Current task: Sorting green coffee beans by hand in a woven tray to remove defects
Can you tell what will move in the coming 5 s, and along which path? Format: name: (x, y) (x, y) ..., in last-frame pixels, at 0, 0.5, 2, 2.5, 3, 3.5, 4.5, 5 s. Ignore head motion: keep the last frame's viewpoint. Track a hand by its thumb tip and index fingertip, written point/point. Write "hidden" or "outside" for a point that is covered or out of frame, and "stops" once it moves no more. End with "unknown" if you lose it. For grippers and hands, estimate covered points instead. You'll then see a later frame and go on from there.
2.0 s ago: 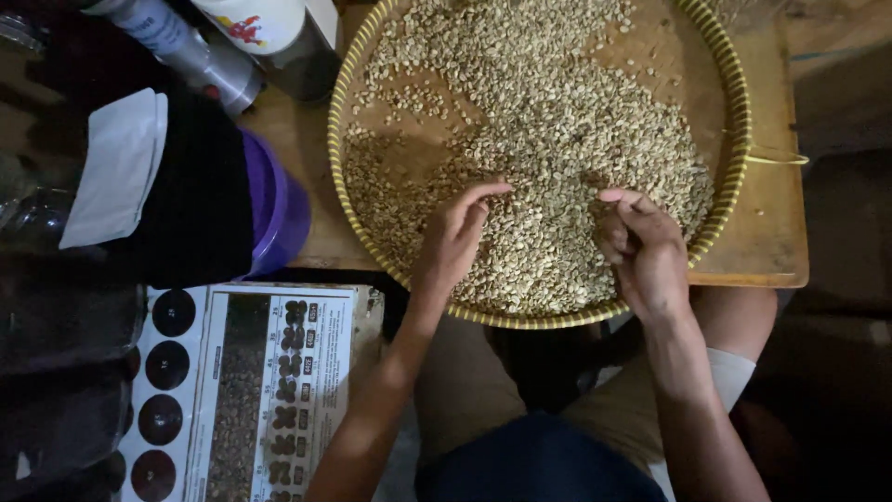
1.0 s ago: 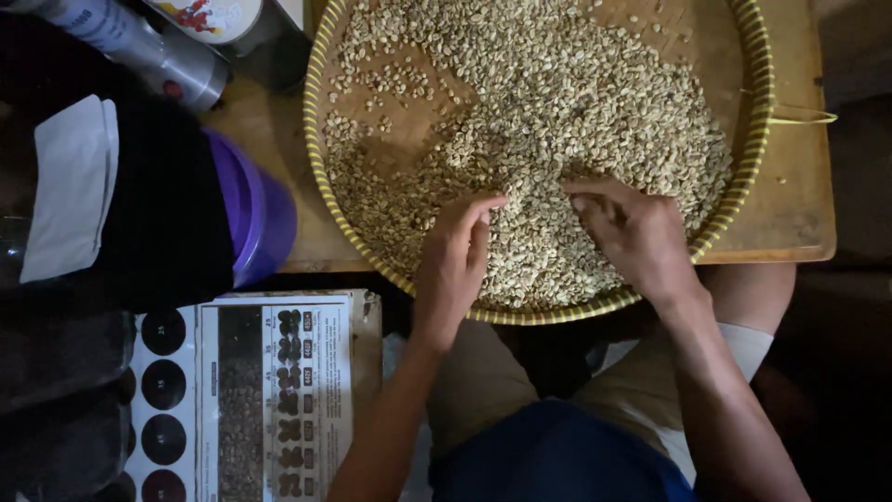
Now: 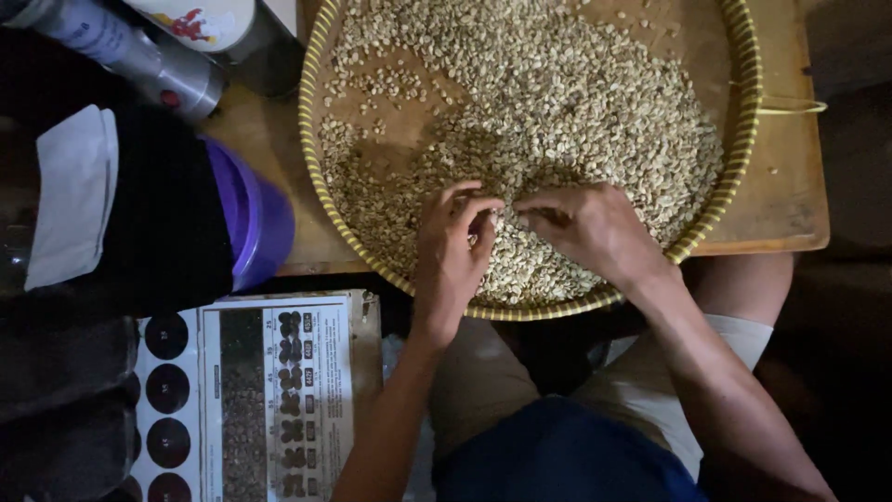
left hand: (490, 215)/(497, 203) (493, 217)/(497, 202) (524, 236)/(515, 227) (523, 236)/(519, 230) (557, 242)/(558, 237) (549, 225)/(549, 219) (504, 203)/(498, 183) (461, 192)/(458, 173)
right hand: (535, 223)/(513, 211) (528, 211)/(519, 198) (546, 224)/(535, 225) (593, 183)/(587, 185) (663, 149)/(655, 202) (623, 167)/(605, 209) (590, 183)/(564, 203) (670, 118)/(662, 174)

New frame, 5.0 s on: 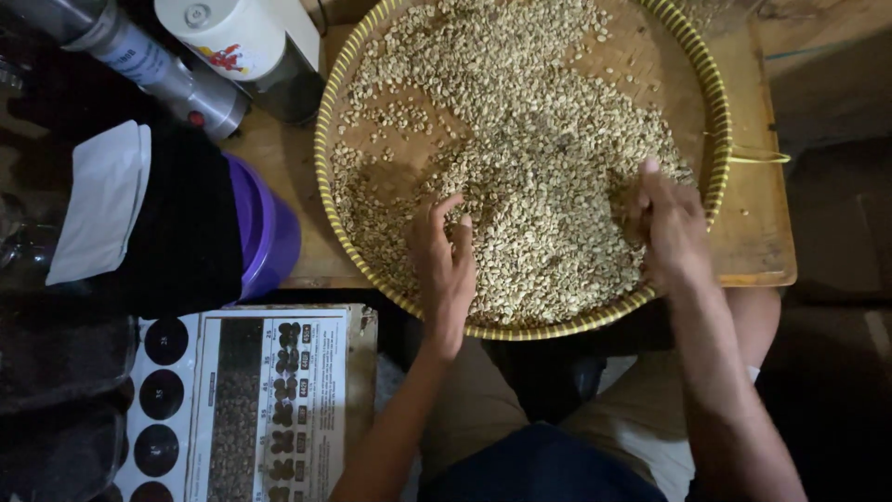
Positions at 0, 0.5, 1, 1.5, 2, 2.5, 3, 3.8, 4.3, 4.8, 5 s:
left hand: (463, 215)/(461, 199) (432, 207)/(445, 189) (409, 206)/(429, 186) (462, 209)/(462, 189) (478, 214)/(494, 186) (489, 219)/(496, 206) (469, 205)/(482, 193) (466, 198)/(477, 180) (510, 234)/(506, 229) (518, 241)/(518, 236) (519, 240)/(519, 234)
right hand: (651, 160)/(644, 208) (557, 177)/(566, 190) (523, 161)/(521, 202) (600, 174)/(577, 157) (576, 185)/(557, 169) (580, 184)/(555, 176) (557, 253)/(551, 246) (588, 197)/(587, 182) (548, 240)/(536, 227) (559, 233)/(548, 215) (560, 230)/(551, 215)

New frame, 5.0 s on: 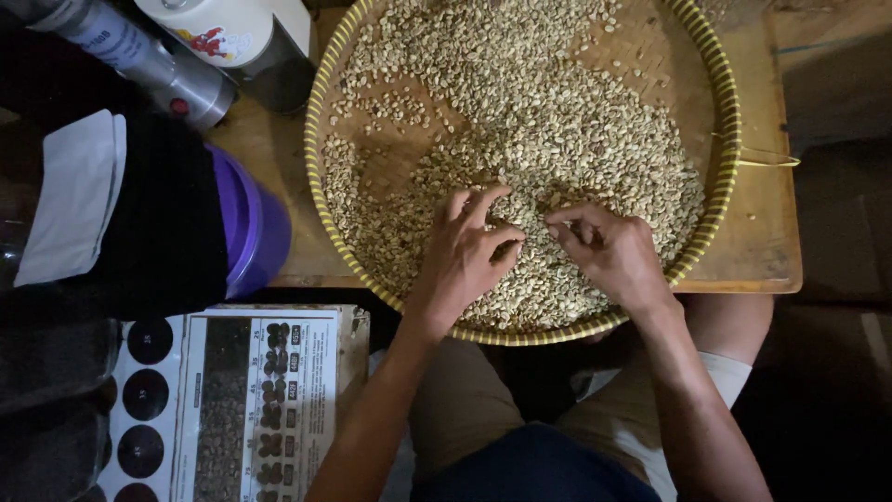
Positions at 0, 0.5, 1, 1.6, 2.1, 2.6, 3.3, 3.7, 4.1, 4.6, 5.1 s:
small handful of defective coffee beans: hidden hidden hidden hidden hidden hidden (559, 243) (583, 237) (584, 222) (588, 207) (624, 169)
left hand: (516, 246)/(516, 239) (516, 232)/(513, 226) (512, 231)/(512, 230) (521, 248)/(524, 244) (520, 231)/(517, 229) (510, 228)/(505, 218) (478, 208)/(481, 184) (430, 184)/(438, 167) (431, 180)/(438, 169) (442, 180)/(447, 171) (452, 181)/(456, 170)
right hand: (559, 237)/(550, 220) (547, 240)/(543, 224) (542, 230)/(541, 213) (589, 190)/(573, 195) (584, 206)/(564, 220) (517, 212)/(527, 262) (556, 205)/(528, 197) (595, 194)/(594, 185) (603, 179)/(595, 169) (606, 163)/(585, 129) (633, 144)/(629, 120)

